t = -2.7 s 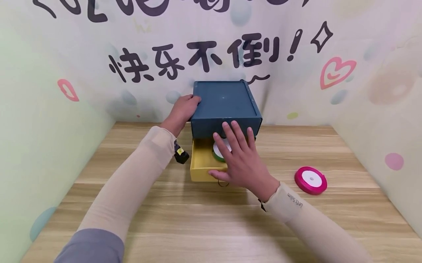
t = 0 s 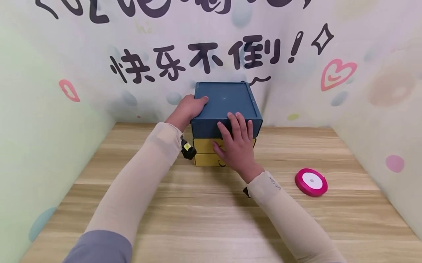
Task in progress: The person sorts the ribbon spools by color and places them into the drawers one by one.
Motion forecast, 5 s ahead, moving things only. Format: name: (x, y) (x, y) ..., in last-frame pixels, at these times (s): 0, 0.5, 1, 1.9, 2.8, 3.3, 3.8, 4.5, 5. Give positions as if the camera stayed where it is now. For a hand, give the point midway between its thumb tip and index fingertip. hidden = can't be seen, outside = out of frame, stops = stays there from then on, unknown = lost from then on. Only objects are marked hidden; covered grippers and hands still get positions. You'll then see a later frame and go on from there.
right hand: (216, 133) (234, 141) (241, 147) (225, 165) (215, 165) (214, 166) (214, 170) (214, 175) (214, 179)

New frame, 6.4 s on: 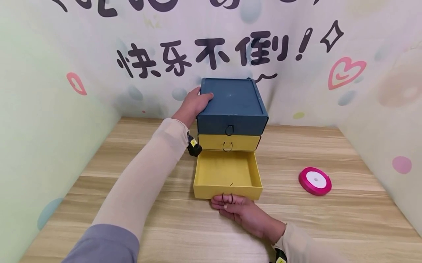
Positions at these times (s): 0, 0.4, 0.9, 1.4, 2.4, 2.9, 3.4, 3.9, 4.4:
right hand: (217, 203) (218, 209) (219, 214) (219, 214) (225, 224) (237, 216) (270, 173) (296, 154) (305, 162)

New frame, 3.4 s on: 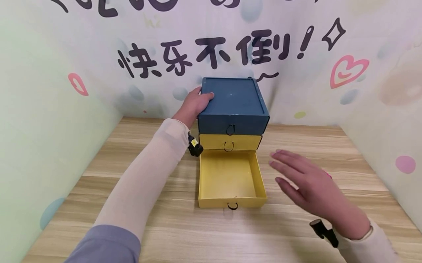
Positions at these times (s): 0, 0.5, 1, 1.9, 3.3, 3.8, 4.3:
pink ribbon spool: (317, 180) (317, 180) (317, 180) (316, 181) (313, 178) (304, 172) (288, 168)
right hand: (271, 172) (298, 154) (307, 162) (309, 176) (304, 178) (296, 173) (283, 169)

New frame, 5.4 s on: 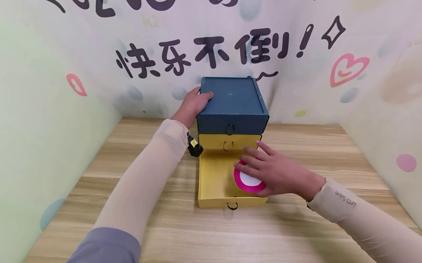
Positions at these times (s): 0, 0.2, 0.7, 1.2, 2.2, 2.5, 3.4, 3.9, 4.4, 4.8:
pink ribbon spool: (251, 177) (248, 180) (241, 176) (232, 171) (227, 169) (228, 169) stops
right hand: (245, 180) (242, 182) (235, 179) (226, 173) (221, 172) unknown

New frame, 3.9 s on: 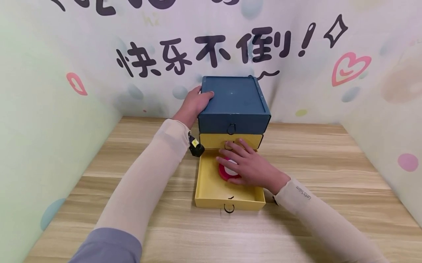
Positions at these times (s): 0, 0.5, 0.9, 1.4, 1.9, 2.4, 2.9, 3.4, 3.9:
yellow bottom drawer: (230, 180) (230, 180) (229, 180) (230, 174) (229, 168) (229, 164) (228, 160) (229, 158) hidden
right hand: (222, 170) (220, 179) (212, 193) (217, 175) (219, 162) (218, 156) (219, 150) (220, 146) unknown

